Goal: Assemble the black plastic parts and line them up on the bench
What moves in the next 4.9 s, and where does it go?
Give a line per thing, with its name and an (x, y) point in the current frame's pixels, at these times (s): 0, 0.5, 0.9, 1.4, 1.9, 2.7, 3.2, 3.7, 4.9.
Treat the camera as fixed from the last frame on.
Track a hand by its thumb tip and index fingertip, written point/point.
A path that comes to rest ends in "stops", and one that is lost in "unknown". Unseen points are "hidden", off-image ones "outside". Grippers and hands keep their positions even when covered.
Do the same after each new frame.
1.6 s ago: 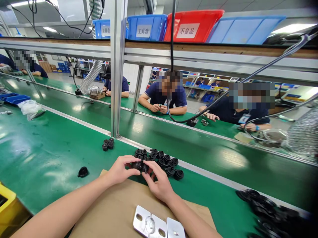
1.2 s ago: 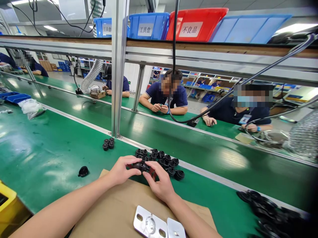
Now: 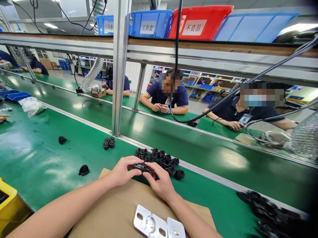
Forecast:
small black plastic cap: (138, 167) (139, 167) (139, 167) (139, 170) (141, 166) (143, 167) (146, 164) hidden hidden
left hand: (141, 172)/(146, 164) (141, 173)/(146, 166) (141, 173)/(145, 165) (142, 176)/(146, 168) (141, 170)/(145, 159) (140, 167)/(143, 158) (136, 173)/(138, 170) (103, 151)/(105, 145) unknown
right hand: (145, 173)/(143, 164) (145, 175)/(144, 166) (150, 170)/(145, 167) (145, 174)/(146, 175) (146, 172)/(149, 175) (146, 173)/(148, 172) (147, 167)/(149, 163) (147, 167)/(148, 163) unknown

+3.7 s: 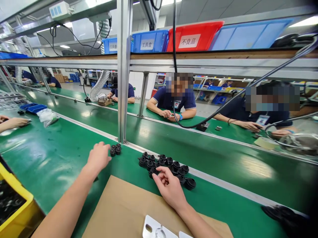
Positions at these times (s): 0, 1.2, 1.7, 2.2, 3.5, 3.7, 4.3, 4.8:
black flanged plastic housing: hidden hidden hidden (179, 185) (153, 175) (153, 175) (152, 175) (153, 180)
small black plastic cap: (118, 146) hidden hidden (155, 177) (147, 174) (147, 174) (147, 175) (147, 178)

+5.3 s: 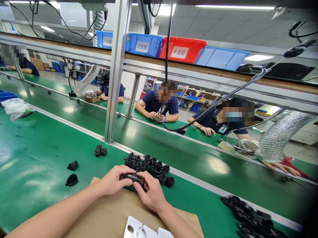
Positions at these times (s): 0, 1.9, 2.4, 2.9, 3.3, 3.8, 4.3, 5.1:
black flanged plastic housing: (73, 166) hidden (134, 182) (140, 183) (145, 184) (142, 175) (139, 174) (138, 176)
small black plastic cap: (103, 152) (103, 152) (103, 152) (103, 151) (103, 149) (127, 169) (131, 173) (131, 175)
left hand: (132, 182)/(137, 176) (97, 172)/(101, 163) (137, 187)/(134, 176) (108, 152)/(111, 145) (100, 150)/(102, 146) (129, 174)/(126, 168) (133, 179)/(136, 170) (134, 181)/(138, 173)

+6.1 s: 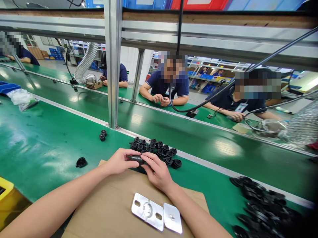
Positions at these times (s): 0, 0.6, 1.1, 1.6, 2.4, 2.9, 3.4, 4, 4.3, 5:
black flanged plastic housing: (142, 160) (143, 162) (142, 159) (143, 161) (143, 162) (145, 160) (144, 160) (138, 159) (133, 152) (133, 152)
small black plastic cap: (136, 159) (137, 160) (136, 158) (136, 159) (137, 159) (140, 157) (139, 158) (136, 157) (133, 149) (133, 149)
black flanged plastic housing: hidden hidden hidden hidden (101, 145) (101, 145) (101, 145) (101, 145) (101, 145) (123, 157)
left hand: (139, 165)/(142, 156) (139, 166)/(142, 157) (138, 165)/(141, 156) (138, 166)/(141, 158) (139, 167)/(142, 156) (138, 157)/(141, 150) (138, 160)/(141, 151) (135, 163)/(135, 156) (125, 151)/(126, 147) (110, 144)/(111, 147)
right hand: (145, 164)/(141, 156) (142, 166)/(142, 157) (144, 164)/(141, 158) (142, 165)/(143, 158) (143, 166)/(142, 158) (144, 164)/(144, 157) (145, 165)/(143, 157) (141, 165)/(139, 154) (140, 168)/(137, 158) (141, 167)/(137, 163)

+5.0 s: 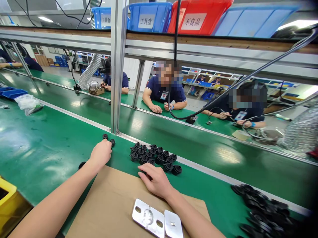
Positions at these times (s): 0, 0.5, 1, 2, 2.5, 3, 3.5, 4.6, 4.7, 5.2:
black flanged plastic housing: (127, 161) (142, 170) (141, 169) (146, 164) (147, 161) (146, 162) (145, 164) (144, 166) stops
small black plastic cap: (112, 142) (112, 142) (125, 145) (128, 147) (138, 157) (139, 159) (139, 161) (138, 164) stops
left hand: (111, 150)/(112, 152) (142, 175)/(136, 175) (119, 151)/(129, 142) (127, 147)/(127, 144) (134, 157)/(136, 153) (138, 165)/(140, 158) (141, 167)/(142, 159) (140, 170)/(143, 162) stops
right hand: (141, 173)/(138, 169) (139, 176)/(140, 167) (141, 173)/(140, 164) (144, 169)/(143, 160) (146, 168)/(146, 159) (145, 168)/(146, 160) (144, 170)/(145, 161) (142, 171)/(143, 163) (142, 172)/(142, 165) (145, 170)/(142, 163)

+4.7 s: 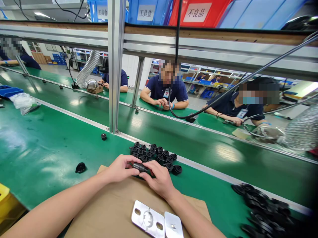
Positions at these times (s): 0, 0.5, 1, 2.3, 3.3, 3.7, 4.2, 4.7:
left hand: (139, 172)/(142, 164) (140, 171)/(142, 162) (140, 172)/(142, 163) (138, 169)/(142, 157) (129, 164)/(139, 154) (154, 186)/(160, 175) (110, 142)/(102, 129) (98, 129)/(98, 130)
right hand: (141, 172)/(142, 165) (144, 171)/(142, 163) (143, 171)/(143, 163) (145, 171)/(145, 165) (141, 174)/(139, 166) (141, 179)/(141, 181) (138, 177)/(137, 182) (99, 142)/(106, 144)

